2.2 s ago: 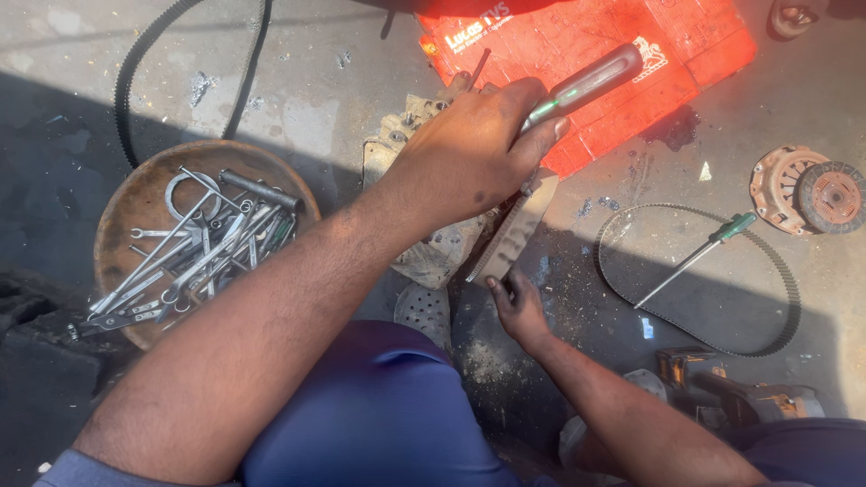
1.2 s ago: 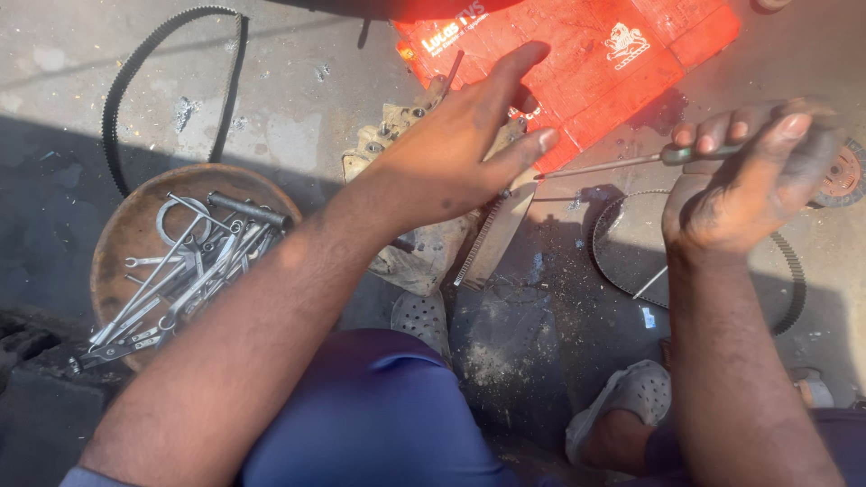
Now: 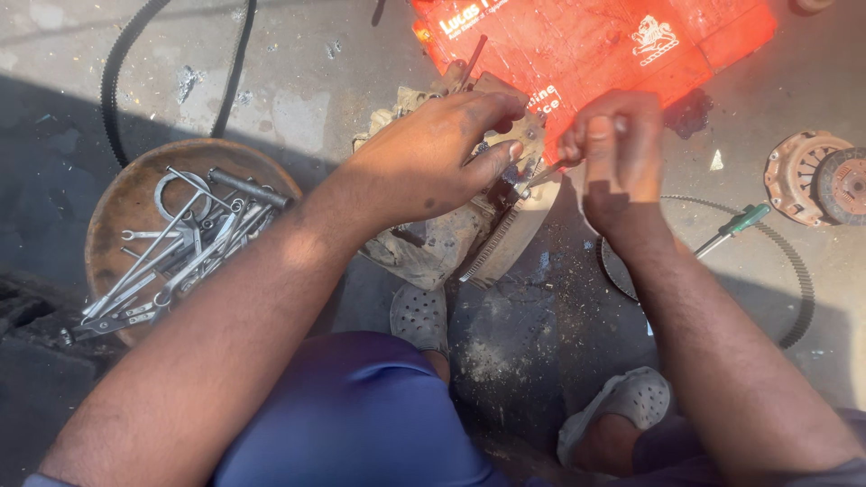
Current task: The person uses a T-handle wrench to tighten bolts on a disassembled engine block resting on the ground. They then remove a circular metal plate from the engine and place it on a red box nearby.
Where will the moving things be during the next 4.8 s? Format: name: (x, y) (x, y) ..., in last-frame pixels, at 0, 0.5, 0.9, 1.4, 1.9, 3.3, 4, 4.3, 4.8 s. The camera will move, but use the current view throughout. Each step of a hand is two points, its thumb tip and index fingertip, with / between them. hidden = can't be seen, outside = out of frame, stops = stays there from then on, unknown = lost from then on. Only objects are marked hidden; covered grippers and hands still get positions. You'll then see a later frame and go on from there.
grimy green-handled screwdriver: (568, 160) (578, 204) (528, 222) (551, 195) (576, 164) (544, 183) (558, 218) (538, 199) (551, 194)
left hand: (515, 146)/(518, 99) (527, 145)/(529, 104) (521, 144)/(525, 101) (515, 135)/(520, 94) (576, 194)/(567, 141) (547, 205)/(551, 180) (543, 185)/(554, 129) (545, 172)/(551, 124) (438, 50)/(425, 1)
right hand: (592, 116)/(603, 113) (633, 196)/(633, 190) (552, 222)/(562, 204) (462, 154)/(474, 145) (697, 111)/(683, 87) (502, 299)/(529, 278) (576, 217)/(594, 206) (541, 194)/(559, 180) (457, 148)/(455, 135)

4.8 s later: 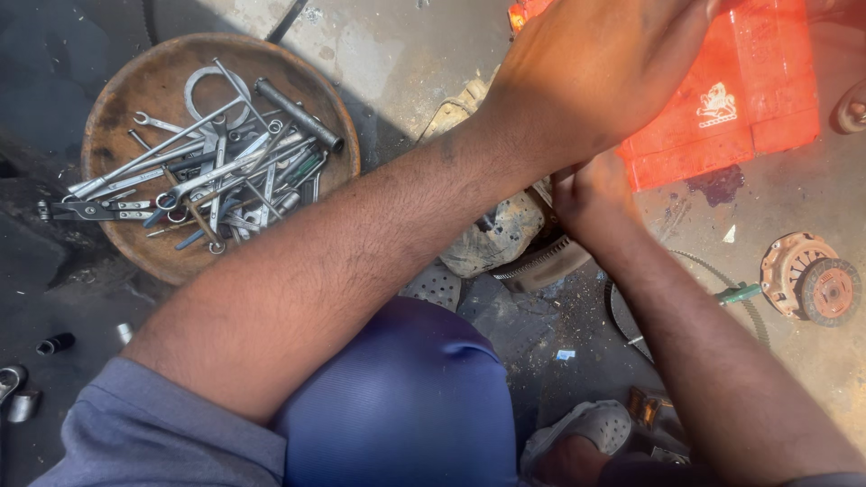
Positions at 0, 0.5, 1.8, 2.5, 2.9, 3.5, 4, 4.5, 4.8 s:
grimy green-handled screwdriver: (646, 219) (651, 217) (730, 196) (612, 236) (602, 213) (614, 209) (636, 210) (674, 211) (708, 212)
toothed metal flywheel: (549, 261) (549, 261) (549, 261) (549, 261) (549, 261) (549, 261) (542, 251) (537, 243) (534, 240)
left hand: (666, 46)/outside (711, 37)/outside (712, 68)/(713, 58) (696, 69)/(698, 60) (680, 120)/(686, 85) (617, 232)/(632, 187) (620, 245)/(656, 205) unknown
right hand: (567, 148)/(570, 134) (717, 206)/(711, 211) (830, 180)/(804, 184) (592, 231)/(609, 222) (582, 213)/(597, 200) (598, 216)/(616, 198) (563, 192)/(559, 194) (485, 120)/(468, 131) (538, 242)/(531, 252)

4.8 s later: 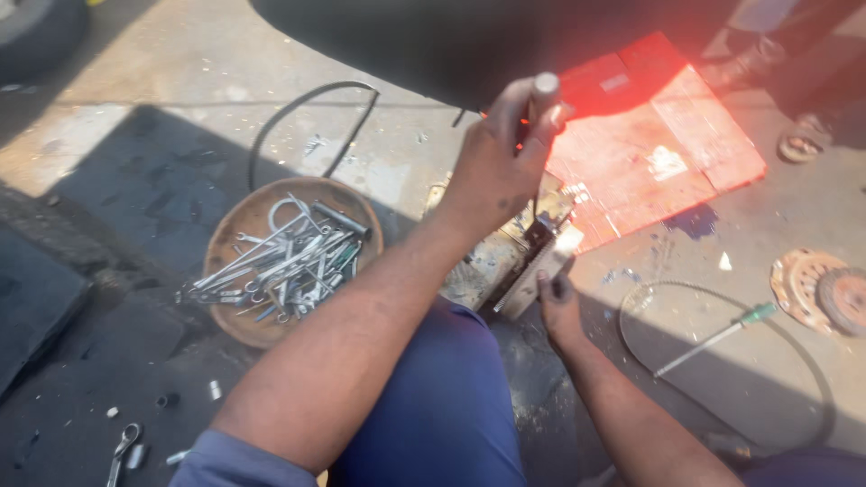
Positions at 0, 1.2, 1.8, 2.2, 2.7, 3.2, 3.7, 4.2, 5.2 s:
grimy green-handled screwdriver: (539, 142) (579, 202) hidden hidden hidden hidden (582, 351) (613, 358) (613, 358)
toothed metal flywheel: (539, 272) (543, 251) (543, 251) (543, 251) (543, 251) (543, 251) (543, 251) (566, 239) (556, 236)
left hand: (566, 107)/(551, 85) (589, 113)/(577, 90) (580, 106)/(571, 101) (560, 98)/(550, 85) (569, 105)/(555, 101) (556, 108)/(542, 102) (555, 172)/(545, 166) (545, 302)/(513, 316) (507, 311)/(496, 337)
right hand: (539, 270)/(539, 284) (575, 208)/(592, 188) (539, 209)/(537, 186) (531, 197)/(532, 170) (531, 194)/(536, 163) (542, 185)/(549, 149) (580, 321)/(594, 319) (589, 232)/(583, 209) (579, 227)/(573, 222)

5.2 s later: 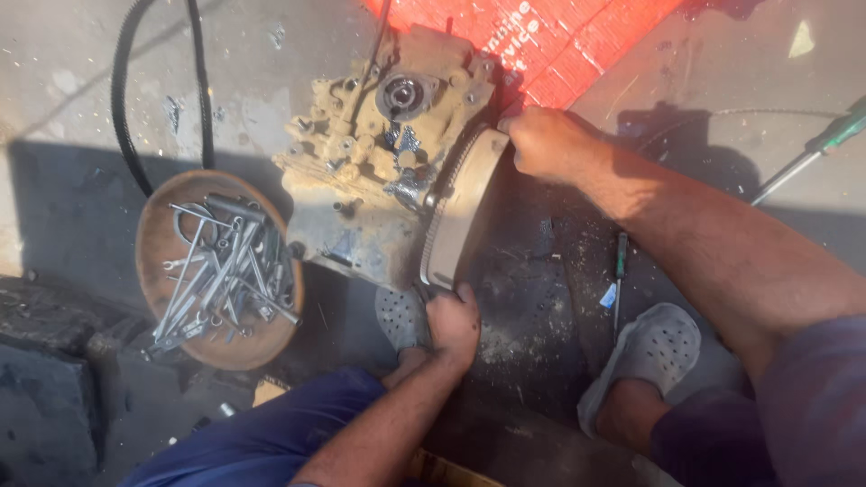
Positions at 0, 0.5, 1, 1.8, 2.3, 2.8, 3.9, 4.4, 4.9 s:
grimy green-handled screwdriver: (618, 284) (625, 296) (624, 311) (442, 249) (408, 248) (371, 207) (430, 194) (440, 225) (606, 211)
toothed metal flywheel: (464, 208) (469, 219) (465, 245) (465, 245) (465, 245) (465, 245) (465, 245) (465, 245) (474, 224)
left hand: (460, 282)/(460, 308) (468, 287)/(469, 310) (559, 443)/(527, 414) outside outside outside outside (370, 435)/(367, 401) (473, 268)/(458, 268)
right hand: (520, 150)/(512, 142) (607, 238)/(613, 228) (626, 249)/(636, 242) (467, 240)/(461, 211) (417, 245)/(404, 239) (350, 171)/(349, 138) (432, 154)/(448, 151) (439, 171)/(466, 152) outside

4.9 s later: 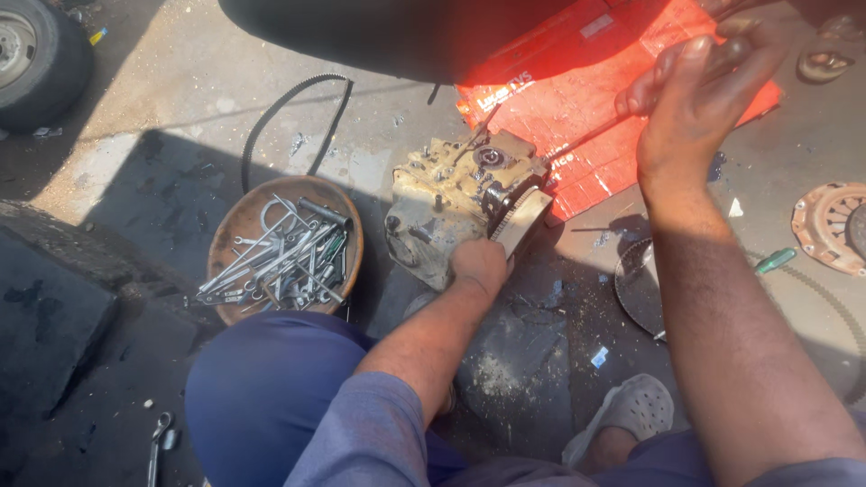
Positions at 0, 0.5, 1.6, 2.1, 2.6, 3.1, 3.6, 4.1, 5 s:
grimy green-handled screwdriver: (625, 114) (619, 123) (533, 172) (495, 170) (495, 144) (523, 166) (492, 189) (502, 204) (484, 196)
toothed metal flywheel: (517, 226) (516, 223) (513, 224) (506, 234) (513, 232) (513, 221) (496, 238) stops
left hand: (508, 260)/(494, 263) (497, 268)/(495, 273) (503, 261)/(504, 264) (506, 272)/(506, 272) (514, 255)/(504, 262) (499, 262)/(498, 265) (493, 275)/(487, 291) stops
right hand: (691, 43)/(716, 39) (664, 58)/(681, 56) (551, 138)/(569, 126) (492, 154)/(506, 139) (482, 145)/(494, 123) (525, 112)/(542, 95) (491, 169)/(503, 153) (517, 201)/(529, 190) (475, 182)/(477, 175)

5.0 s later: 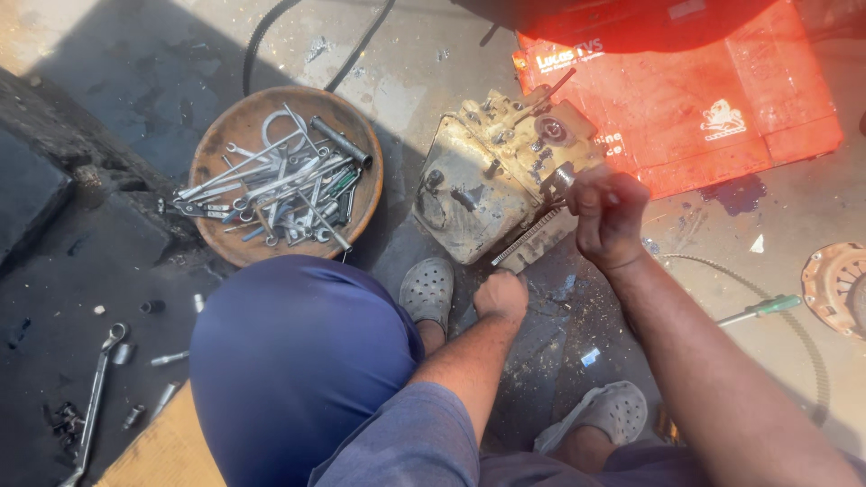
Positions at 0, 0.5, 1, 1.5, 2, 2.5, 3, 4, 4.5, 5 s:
grimy green-handled screwdriver: (576, 198) (596, 190) (614, 183) (602, 188) (595, 188) (585, 169) (563, 161) (603, 160) (614, 194) (612, 191)
toothed metal flywheel: (540, 237) (544, 237) (545, 235) (551, 238) (541, 245) (550, 244) stops
left hand: (525, 272)/(507, 283) (522, 277)/(508, 290) (516, 280)/(501, 290) (535, 279)/(515, 295) (529, 283)/(509, 294) (534, 275)/(520, 288) (535, 278)/(521, 290) (537, 277)/(524, 288) (533, 286)/(518, 295) (533, 280)/(523, 289)
right hand: (570, 179)/(576, 173) (512, 111)/(527, 87) (649, 146)/(668, 146) (628, 157)/(649, 155) (592, 164)/(612, 150) (576, 151)/(597, 132) (560, 142)/(568, 128) (604, 130)/(624, 122) (628, 156)/(654, 149) (622, 157)/(645, 151)

